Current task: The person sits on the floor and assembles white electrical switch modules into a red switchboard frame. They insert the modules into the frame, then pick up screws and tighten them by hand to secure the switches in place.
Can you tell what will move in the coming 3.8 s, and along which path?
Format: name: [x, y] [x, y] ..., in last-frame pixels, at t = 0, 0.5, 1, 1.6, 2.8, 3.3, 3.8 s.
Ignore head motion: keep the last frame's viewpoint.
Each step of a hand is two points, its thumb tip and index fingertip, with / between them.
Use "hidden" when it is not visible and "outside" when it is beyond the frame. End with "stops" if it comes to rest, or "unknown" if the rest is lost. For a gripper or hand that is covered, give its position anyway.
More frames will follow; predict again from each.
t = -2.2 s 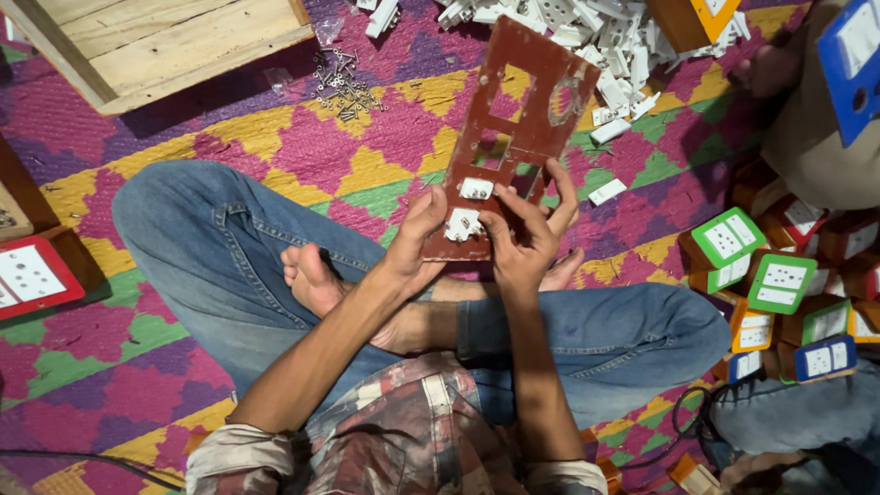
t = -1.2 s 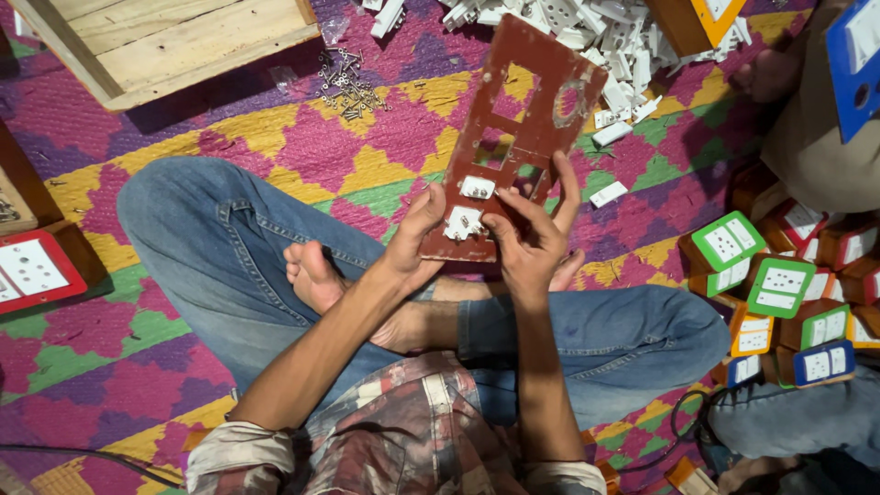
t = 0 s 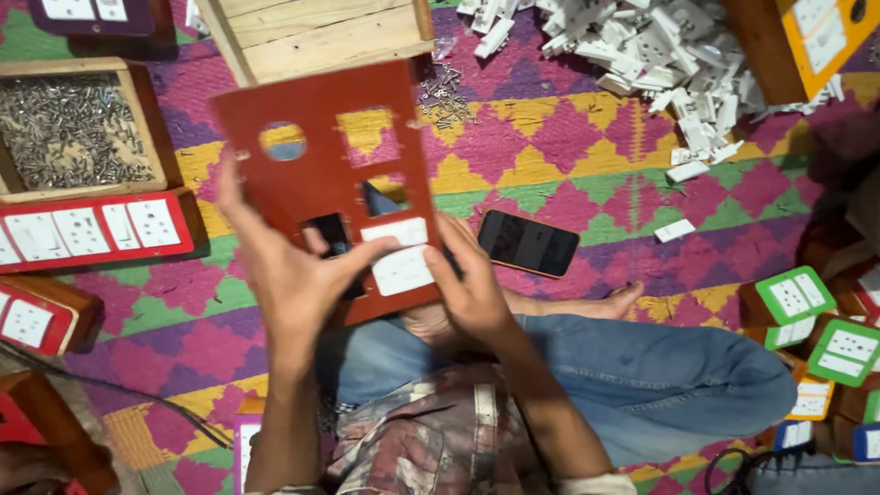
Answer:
red switchboard frame with white modules: [341, 193] [271, 180] [272, 180] [277, 187] [271, 184] [265, 169] [265, 169]
left hand: [392, 244]/[235, 162] [318, 206]/[164, 170] [318, 204]/[163, 166] [319, 208]/[163, 169] [329, 205]/[177, 163] [463, 146]/[466, 121] [479, 148]/[488, 133]
right hand: [428, 251]/[426, 208] [445, 129]/[449, 114] [448, 116]/[455, 101] [438, 106]/[444, 97] [452, 101]/[457, 101] [494, 126]/[493, 119] [509, 148]/[509, 147]

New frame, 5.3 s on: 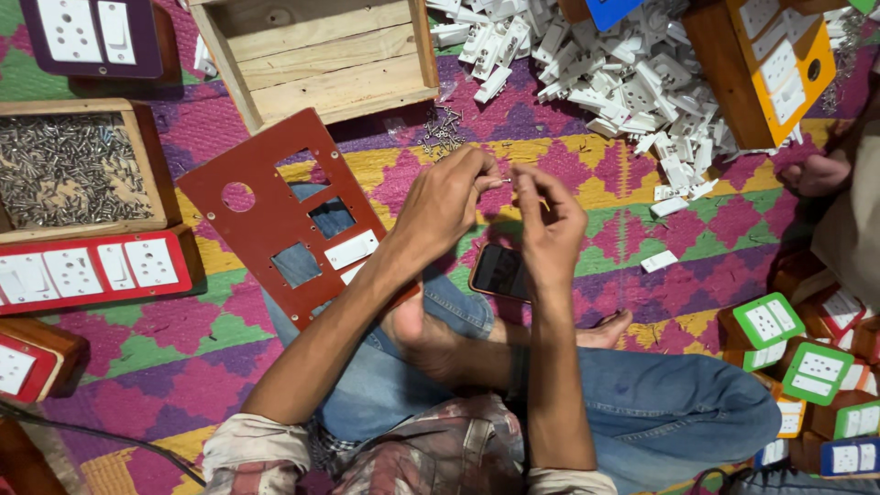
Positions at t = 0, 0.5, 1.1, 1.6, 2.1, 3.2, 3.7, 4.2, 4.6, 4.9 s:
red switchboard frame with white modules: [294, 220] [294, 220] [294, 220] [294, 220] [294, 220] [305, 237] [309, 232] [312, 233] [315, 233] [322, 236]
small metal screw: [505, 180] [499, 179] [498, 174] hidden hidden hidden [375, 237] [376, 241] hidden hidden
left hand: [493, 180]/[484, 172] [492, 178]/[484, 172] [491, 175]/[483, 167] [445, 121]/[434, 121] [419, 115]/[425, 127] [325, 259]/[209, 261] [355, 264]/[229, 256] [357, 264]/[228, 255] [360, 270]/[232, 260] [366, 288]/[226, 291]
right hand: [519, 185]/[519, 170] [511, 184]/[508, 171] [506, 182]/[506, 173] [471, 148]/[474, 142] [489, 146]/[493, 128] [435, 188]/[435, 187] [384, 241]/[380, 235] [383, 242]/[385, 228] [382, 246]/[394, 222] [410, 249]/[399, 246]

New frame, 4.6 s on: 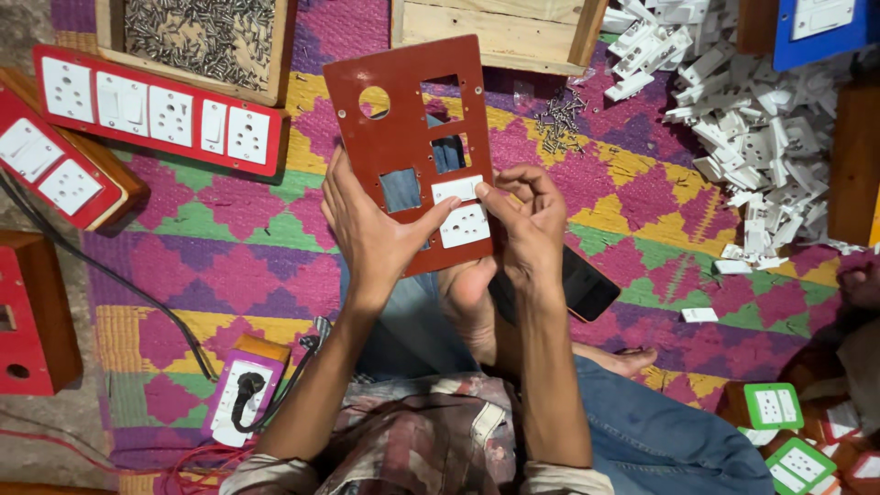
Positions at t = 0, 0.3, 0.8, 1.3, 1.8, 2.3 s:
red switchboard frame with white modules: [414, 154] [424, 161] [435, 187] [427, 193] [429, 186] [377, 145]
left hand: [452, 203]/[345, 142] [459, 220]/[345, 163] [473, 324]/[490, 243] [466, 330]/[486, 239] [470, 319]/[483, 228] [335, 275]/[342, 123]
right hand: [484, 189]/[503, 171] [509, 203]/[497, 196] [513, 228]/[502, 221] [516, 234]/[504, 226] [519, 222]/[497, 220] [602, 122]/[606, 111]

